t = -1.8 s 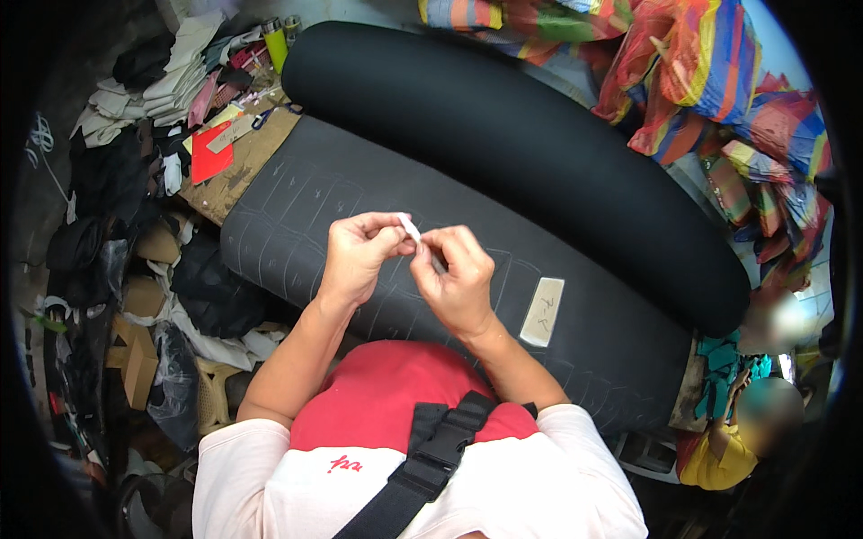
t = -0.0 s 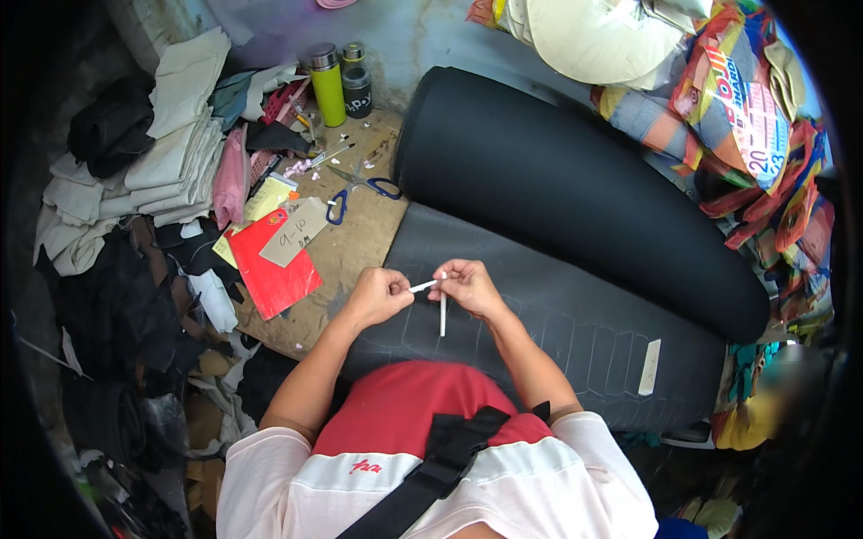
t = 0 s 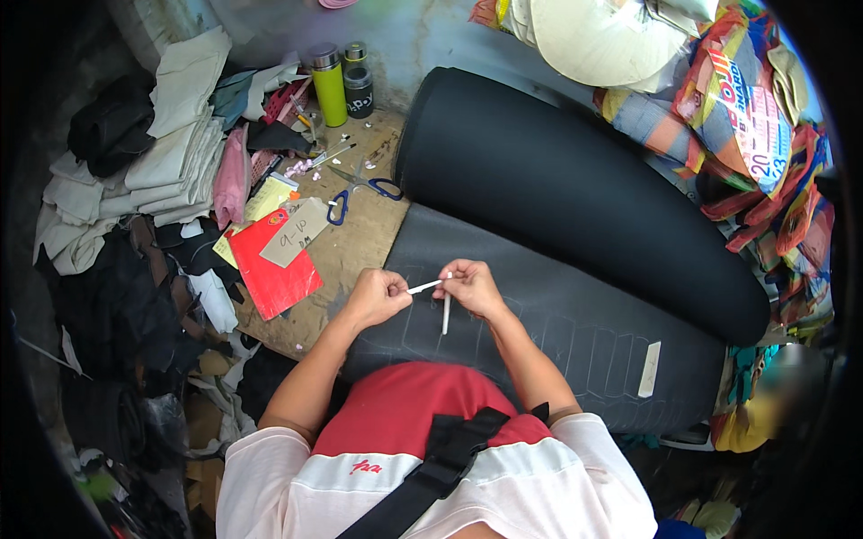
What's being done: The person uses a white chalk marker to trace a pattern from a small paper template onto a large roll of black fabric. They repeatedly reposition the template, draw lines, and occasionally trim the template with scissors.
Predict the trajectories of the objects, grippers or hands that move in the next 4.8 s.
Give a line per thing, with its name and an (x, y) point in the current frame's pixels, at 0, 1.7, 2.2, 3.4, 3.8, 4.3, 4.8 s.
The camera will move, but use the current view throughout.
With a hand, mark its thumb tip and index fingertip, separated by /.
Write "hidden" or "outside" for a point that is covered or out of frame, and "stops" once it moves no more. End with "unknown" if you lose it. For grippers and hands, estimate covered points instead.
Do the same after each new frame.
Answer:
white chalk marker pencil: (446, 306) (447, 257) (451, 251) (336, 228) (342, 231) (327, 231) (335, 229)
blue-handled scissors: (356, 187) (356, 187) (356, 187) (356, 187) (349, 190) (368, 213) (368, 244)
peeled paper wrapper strip: (423, 287) (384, 221) hidden (278, 212) stops
left hand: (404, 294)/(401, 294) (316, 230)/(315, 229) (312, 222)/(308, 220) (330, 227)/(335, 216) (336, 230)/(340, 219) (322, 231)/(325, 220) (330, 226)/(332, 218)
right hand: (441, 279)/(438, 276) (441, 231)/(435, 243) (447, 213)/(440, 223) (363, 217)/(379, 207) (349, 223)/(373, 199) (370, 240)/(372, 236) (363, 292)/(381, 257)

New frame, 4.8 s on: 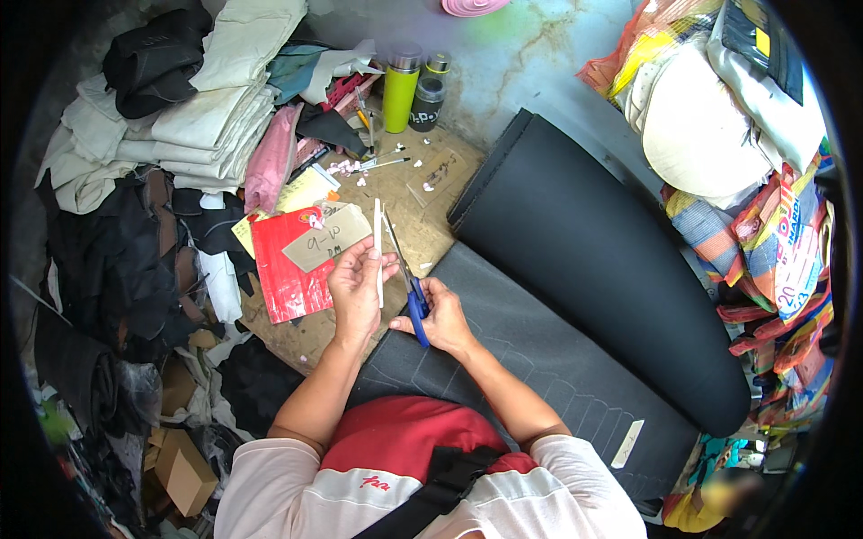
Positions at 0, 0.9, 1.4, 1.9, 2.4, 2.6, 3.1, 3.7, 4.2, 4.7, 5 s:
white chalk marker pencil: (378, 253) (383, 253) (386, 249) (374, 250) (388, 294) (434, 351) (605, 437) (623, 442) (651, 440) (648, 446) (629, 446)
small cardboard template marked 7-8: (627, 443) (627, 443) (627, 443) (627, 443) (627, 443) (627, 443) (627, 443) (622, 435) (644, 437) (634, 438) (629, 435)
blue-handled scissors: (410, 280) (411, 278) (415, 275) (419, 274) (392, 243) (394, 254) stops
left hand: (374, 250)/(376, 240) (378, 252)/(377, 240) (385, 253)/(381, 240) (372, 247)/(369, 235) (387, 287)/(383, 271) (438, 347)/(421, 311) (467, 403)/(463, 366) (563, 442)/(575, 423) (601, 450)/(610, 432) (607, 447)/(612, 437) (614, 451)/(633, 422)
right hand: (388, 324)/(413, 290) (392, 318)/(425, 286) (394, 314)/(428, 288) (403, 290)/(423, 295) (393, 280)/(402, 251) (429, 346)/(433, 329) (606, 430)/(613, 429) (608, 438)/(631, 436) (646, 437)/(650, 433) (645, 443)/(648, 440) (620, 453)/(630, 439)

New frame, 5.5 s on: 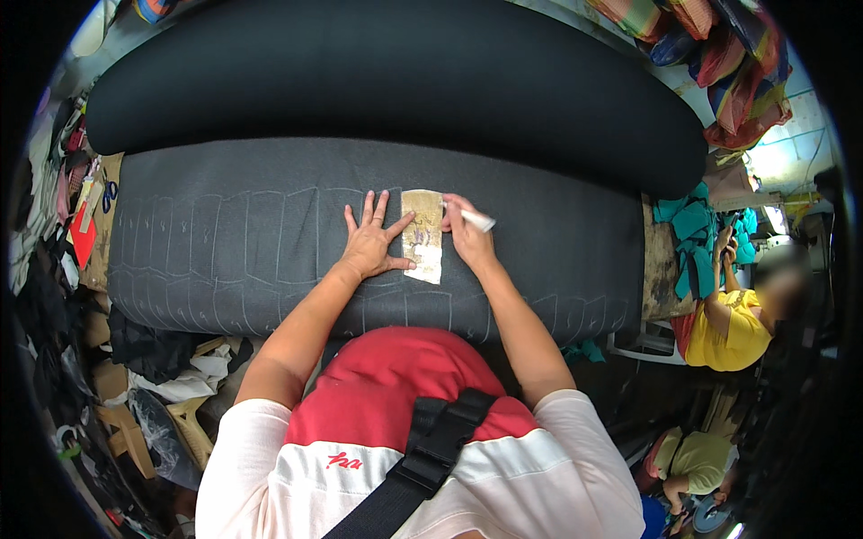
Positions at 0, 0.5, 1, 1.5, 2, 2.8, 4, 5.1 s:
white chalk marker pencil: (469, 216) (463, 189) (446, 299) (520, 268) (491, 263) (493, 237) (562, 257) (533, 201)
small cardboard template marked 7-8: (425, 233) (422, 235) (422, 234) (440, 223) (460, 241) (461, 240) (527, 255) (488, 243)
right hand: (441, 211)/(440, 203) (444, 183)/(446, 187) (428, 296)/(427, 291) (510, 246)/(492, 245) (473, 261)/(477, 242) (483, 228)/(483, 225) (552, 238)/(541, 233) (512, 199)/(512, 199)

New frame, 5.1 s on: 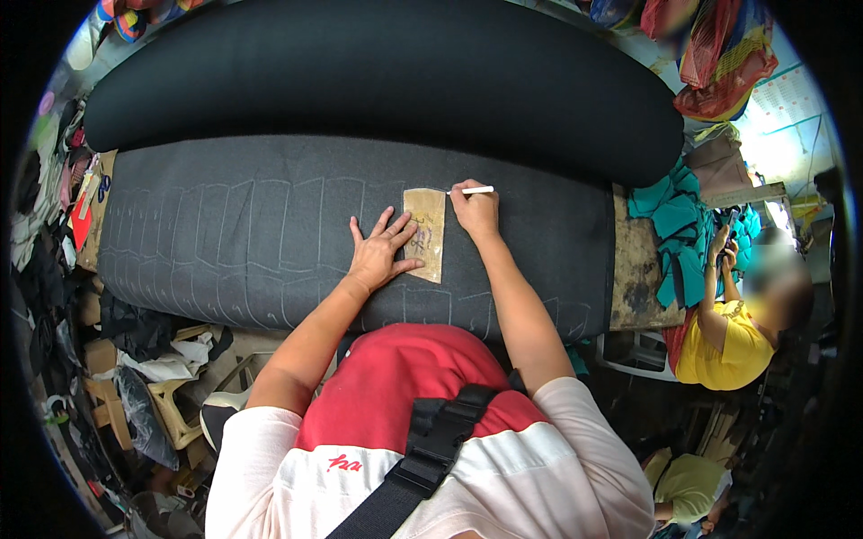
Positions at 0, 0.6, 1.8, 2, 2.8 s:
white chalk marker pencil: (472, 190) (439, 292) (213, 215) (211, 226) (289, 237)
small cardboard template marked 7-8: (423, 234) (422, 233) (218, 259) (218, 264) (215, 267)
left hand: (420, 266)/(414, 226) (417, 262)/(413, 225) (217, 262)/(188, 264) stops
right hand: (447, 188)/(449, 189) (427, 291)/(427, 282) (201, 216)/(204, 210) (201, 223)/(205, 219) (276, 224)/(282, 223)

